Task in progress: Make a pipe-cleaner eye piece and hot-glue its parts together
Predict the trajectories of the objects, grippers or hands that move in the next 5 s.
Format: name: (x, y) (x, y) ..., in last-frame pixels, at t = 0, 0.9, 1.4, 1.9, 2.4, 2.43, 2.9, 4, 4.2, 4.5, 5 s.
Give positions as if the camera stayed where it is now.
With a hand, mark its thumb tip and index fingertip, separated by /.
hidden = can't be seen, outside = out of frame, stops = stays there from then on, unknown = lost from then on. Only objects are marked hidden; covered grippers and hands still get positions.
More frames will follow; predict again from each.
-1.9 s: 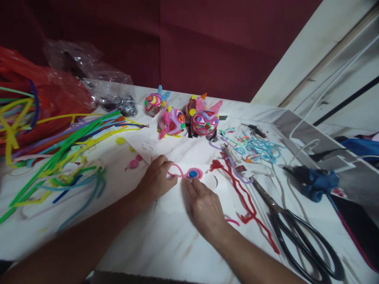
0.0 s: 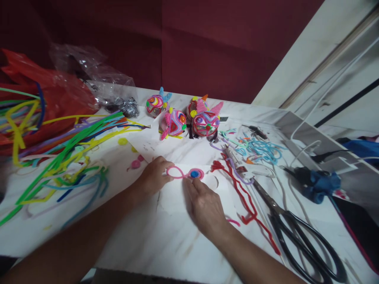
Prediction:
long light pink pipe cleaner: (182, 176) (182, 176) (183, 175) (183, 176) (182, 176) (183, 176) (183, 176) (185, 177) (185, 177) (185, 177) (186, 183)
left hand: (170, 176)/(175, 169) (165, 172)/(174, 171) (165, 174)/(174, 168) (168, 171)/(174, 166) (167, 171)/(174, 168) (168, 172)/(174, 168) (174, 177)/(177, 173) (172, 176)/(175, 181) (173, 175)/(174, 180) (174, 175)/(177, 169) (170, 175)/(177, 161)

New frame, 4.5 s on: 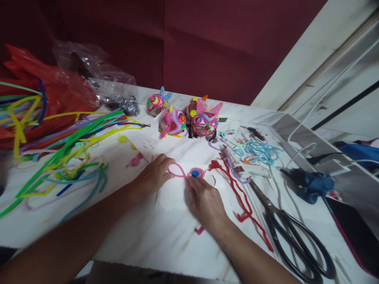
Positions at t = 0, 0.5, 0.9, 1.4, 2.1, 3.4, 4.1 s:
long light pink pipe cleaner: (184, 175) (184, 181) (189, 184) (190, 183) (188, 185) (184, 180) (180, 178)
pink coiled eye piece with blue center: (196, 174) (196, 174) (196, 174) (196, 174) (196, 174) (197, 173) (189, 171)
left hand: (172, 173)/(175, 167) (168, 172)/(176, 160) (171, 173)/(174, 156) (187, 182)/(183, 182) (193, 184)/(182, 189) (185, 183)/(181, 183) (185, 182)/(179, 179)
right hand: (190, 186)/(186, 182) (186, 187)/(184, 185) (182, 191)/(187, 192) (180, 188)/(187, 201) (181, 188)/(179, 203) (199, 179)/(202, 174) (193, 169)/(194, 167)

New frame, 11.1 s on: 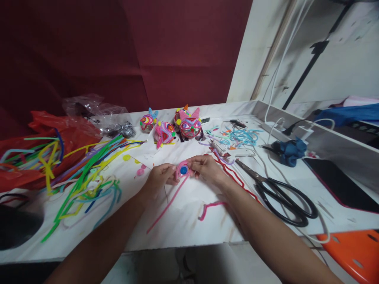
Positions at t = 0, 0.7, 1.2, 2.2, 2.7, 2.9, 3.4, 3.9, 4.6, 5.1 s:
long light pink pipe cleaner: (185, 177) (189, 186) (179, 223) (190, 186) (190, 186) (191, 186) (191, 186) (190, 186) (191, 183) (195, 183)
pink coiled eye piece with blue center: (184, 170) (185, 179) stops
left hand: (181, 167)/(179, 171) (180, 181)/(185, 174) (178, 175)/(180, 169) (182, 185)/(186, 170) (185, 182)/(187, 170) (184, 183)/(187, 169) (187, 183)/(185, 181) (186, 182)/(186, 180) (184, 178)/(185, 180) (181, 177)/(185, 175)
right hand: (186, 165)/(184, 166) (188, 173)/(181, 175) (154, 189)/(155, 172) (193, 184)/(188, 178) (189, 183)/(188, 177) (191, 182)/(187, 175) (192, 180)/(191, 185) (191, 178)/(191, 184) (193, 177)/(190, 178) (188, 171)/(188, 174)

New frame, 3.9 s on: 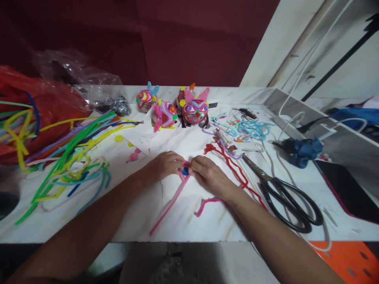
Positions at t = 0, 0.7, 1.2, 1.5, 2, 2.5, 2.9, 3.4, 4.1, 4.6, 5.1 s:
long light pink pipe cleaner: (187, 177) (189, 174) (193, 174) (191, 174) (188, 167) (191, 159) (196, 160) (201, 166) (197, 165) (195, 166) (198, 165)
pink coiled eye piece with blue center: (185, 171) (185, 168) (186, 169) (186, 170) (186, 158) (181, 158) (180, 157) (182, 160) stops
left hand: (183, 172)/(183, 170) (182, 168)/(182, 170) (179, 167)/(182, 164) (175, 161)/(181, 159) (185, 162)/(184, 170) (181, 165)/(179, 167) (181, 164)/(180, 166) (185, 166)/(183, 167) (185, 168)/(183, 166) (187, 168)/(185, 166) (182, 167)/(181, 169)
right hand: (190, 170)/(189, 176) (192, 169)/(189, 170) (187, 161)/(186, 164) (188, 161)/(188, 164) (190, 149)/(191, 153) (189, 145)/(193, 148) (190, 147)/(189, 145) (187, 152)/(191, 146) (186, 150)/(192, 146) (184, 151)/(189, 147) (192, 150)/(185, 148)

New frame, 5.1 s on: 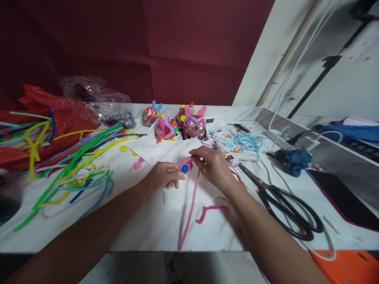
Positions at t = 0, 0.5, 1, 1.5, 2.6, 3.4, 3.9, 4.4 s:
long light pink pipe cleaner: (198, 171) (192, 176) (189, 177) (185, 171) (182, 167) (180, 169) stops
pink coiled eye piece with blue center: (185, 168) (185, 170) (185, 169) (183, 163) (181, 159) stops
left hand: (184, 174)/(182, 177) (184, 177)/(181, 182) (182, 177)/(183, 179) (181, 170)/(181, 171) (182, 166)/(180, 167) stops
right hand: (193, 157)/(186, 156) (188, 163)/(187, 167) (189, 162)/(186, 167) (192, 159)/(189, 161) (189, 161)/(189, 167) (189, 161)/(189, 167) (186, 164)/(189, 171) unknown

